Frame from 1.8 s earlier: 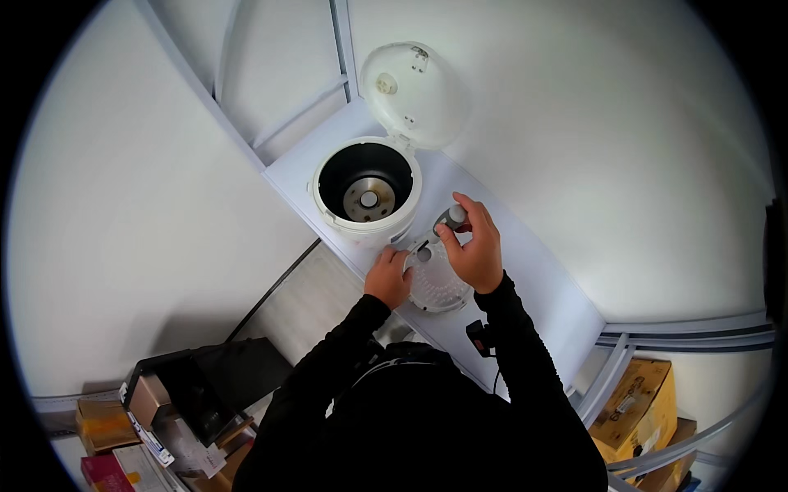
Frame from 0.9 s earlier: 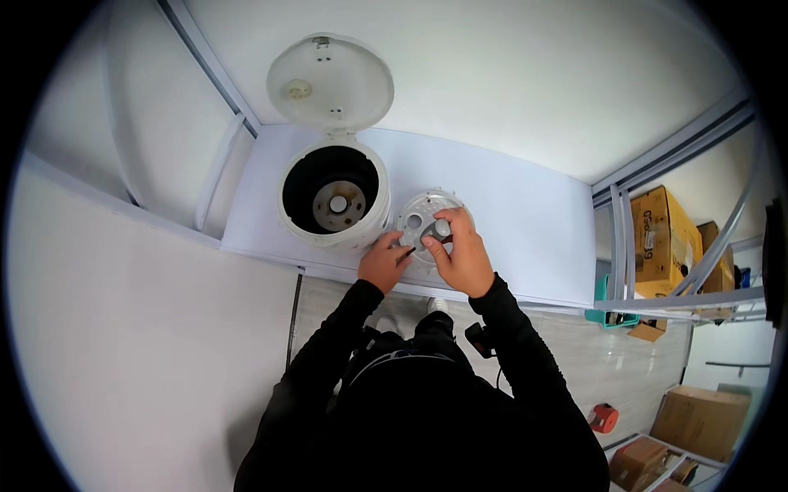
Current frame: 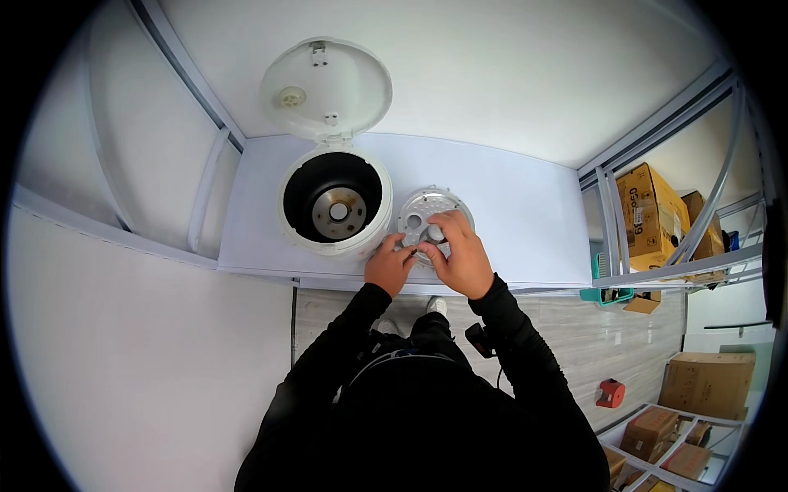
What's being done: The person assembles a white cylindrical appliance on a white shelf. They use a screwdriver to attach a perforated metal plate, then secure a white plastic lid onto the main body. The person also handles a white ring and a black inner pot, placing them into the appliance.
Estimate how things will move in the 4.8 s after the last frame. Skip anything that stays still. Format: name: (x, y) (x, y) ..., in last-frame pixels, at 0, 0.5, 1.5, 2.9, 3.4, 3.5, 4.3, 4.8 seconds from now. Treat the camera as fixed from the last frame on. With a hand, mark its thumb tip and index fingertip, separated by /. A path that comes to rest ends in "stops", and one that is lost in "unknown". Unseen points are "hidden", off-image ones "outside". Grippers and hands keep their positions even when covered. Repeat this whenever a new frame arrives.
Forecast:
gray-handled screwdriver: (430, 236) (427, 232) (426, 230) (425, 235) (426, 232) (426, 232) (454, 217) (475, 218)
right hand: (424, 246)/(430, 219) (423, 236)/(423, 204) (418, 237)/(413, 213) (421, 240)/(422, 215) (428, 241)/(426, 214) (427, 240)/(427, 213) (456, 218)/(469, 191) (479, 217)/(492, 197)

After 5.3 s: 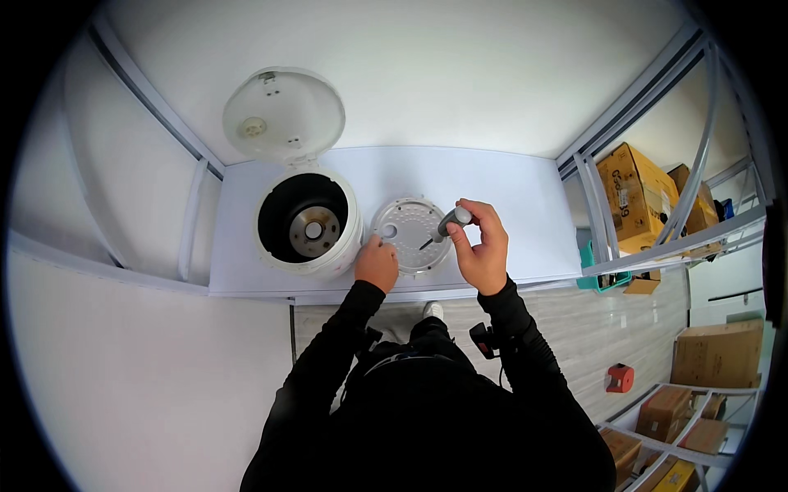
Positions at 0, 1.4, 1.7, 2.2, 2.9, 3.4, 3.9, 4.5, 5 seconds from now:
left hand: (393, 255)/(390, 255) (428, 271)/(425, 269) stops

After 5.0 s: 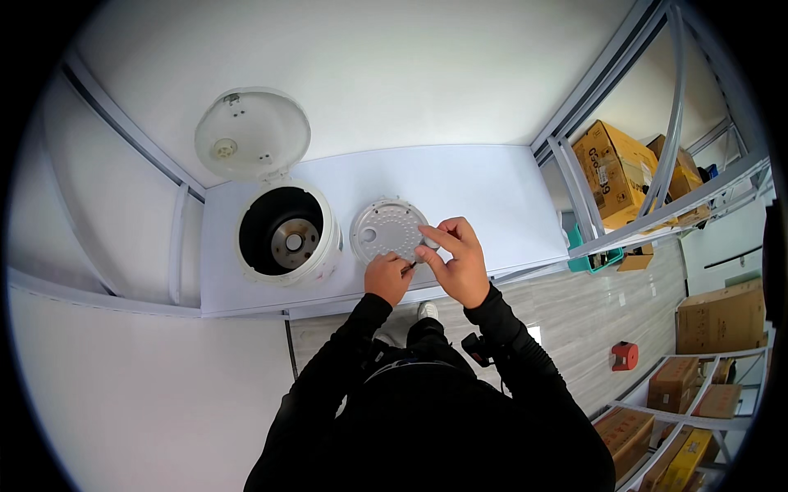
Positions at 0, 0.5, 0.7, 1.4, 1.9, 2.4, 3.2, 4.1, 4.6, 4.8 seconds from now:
gray-handled screwdriver: (425, 246) (426, 243) (425, 241) (432, 231) (451, 222) (465, 218) (438, 236) (431, 231) stops
left hand: (411, 271)/(409, 268) (412, 270)/(408, 268) (412, 269)/(407, 268) (410, 268)/(407, 267) (411, 267)/(406, 264) (401, 258)/(401, 253) (408, 262)/(404, 262) (393, 285)/(361, 251) (390, 278)/(360, 250) (390, 277)/(361, 249)
right hand: (428, 252)/(426, 224) (430, 247)/(427, 217) (428, 243)/(425, 214) (430, 234)/(438, 206) (451, 224)/(463, 197) (463, 221)/(458, 192) (430, 240)/(436, 230) (424, 238)/(430, 225) stops

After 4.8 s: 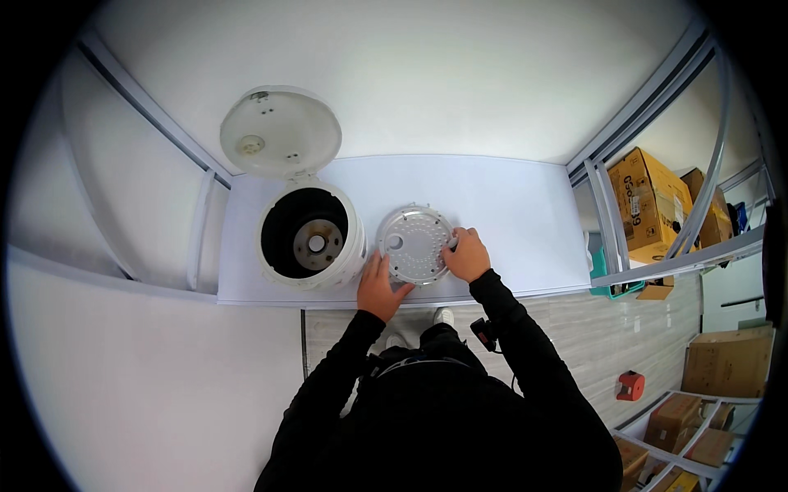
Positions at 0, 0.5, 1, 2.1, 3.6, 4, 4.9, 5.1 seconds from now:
gray-handled screwdriver: (452, 242) (456, 243) (458, 239) (524, 242) (514, 245) (428, 222) (419, 313) (431, 337)
perforated metal plate: (415, 245) (415, 244) (414, 243) (494, 248) stops
left hand: (411, 285)/(385, 254) (410, 286)/(387, 255) (410, 284)/(391, 257) (485, 286)/(467, 258) (495, 221)/(503, 225) (428, 218)/(421, 198) (334, 277)/(318, 250) (309, 281)/(305, 259)
right hand: (445, 249)/(454, 235) (449, 250)/(456, 233) (449, 246)/(457, 230) (517, 249)/(520, 235) (501, 273)/(516, 256) (432, 262)/(439, 224) (412, 339)/(426, 319) (423, 359)/(436, 339)

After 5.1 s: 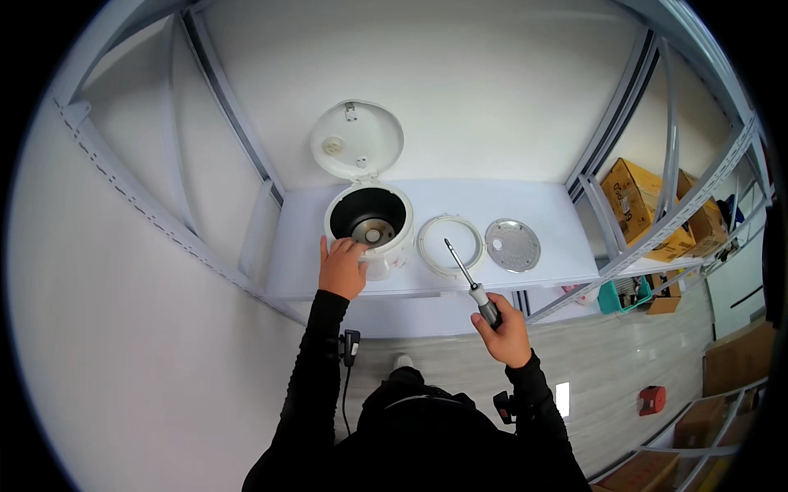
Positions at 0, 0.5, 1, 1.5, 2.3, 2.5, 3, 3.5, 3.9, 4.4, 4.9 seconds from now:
gray-handled screwdriver: (479, 295) (462, 285) (417, 274) (421, 242) (418, 214) (424, 205) (374, 191) (343, 198) (349, 194) stops
white rice cooker with hinged lid: (369, 226) (383, 229) (383, 231) (384, 225) (385, 214) stops
left hand: (367, 267)/(366, 246) (406, 271)/(403, 246) (371, 273)/(368, 249) (363, 264)/(367, 249) (393, 253)/(391, 241) (382, 249)/(379, 237) (294, 213)/(292, 204) (307, 206)/(311, 190) stops
right hand: (474, 315)/(483, 298) (458, 307)/(467, 288) (417, 291)/(425, 271) (413, 260)/(426, 242) (424, 229)/(428, 213) (425, 218)/(429, 204) (359, 208)/(367, 202) (325, 211)/(330, 195) (326, 208)/(332, 197) (326, 209)/(339, 204) (324, 209)/(332, 200)

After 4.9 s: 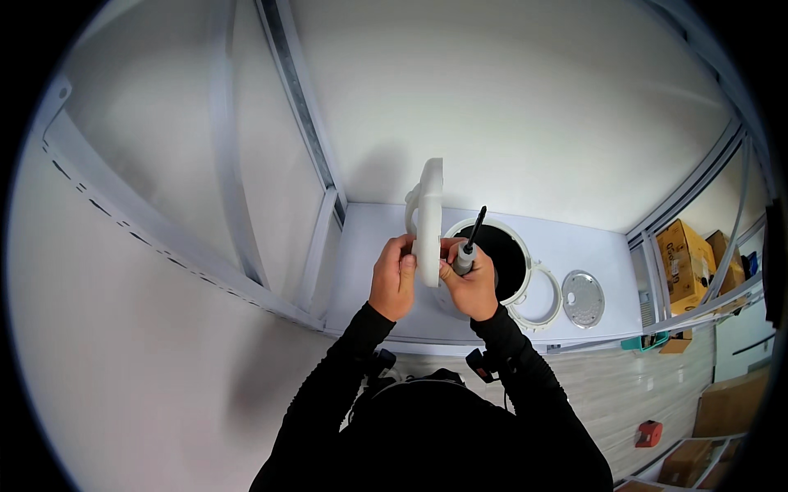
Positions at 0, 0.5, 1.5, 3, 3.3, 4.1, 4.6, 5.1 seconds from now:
left hand: (412, 253)/(413, 239) (416, 262)/(415, 236) (421, 259)/(423, 243) (406, 247)/(413, 259) (410, 247)/(413, 259) (415, 260)/(416, 251) stops
right hand: (432, 264)/(442, 253) (438, 263)/(456, 263) (443, 269)/(459, 265) (430, 263)/(447, 263) stops

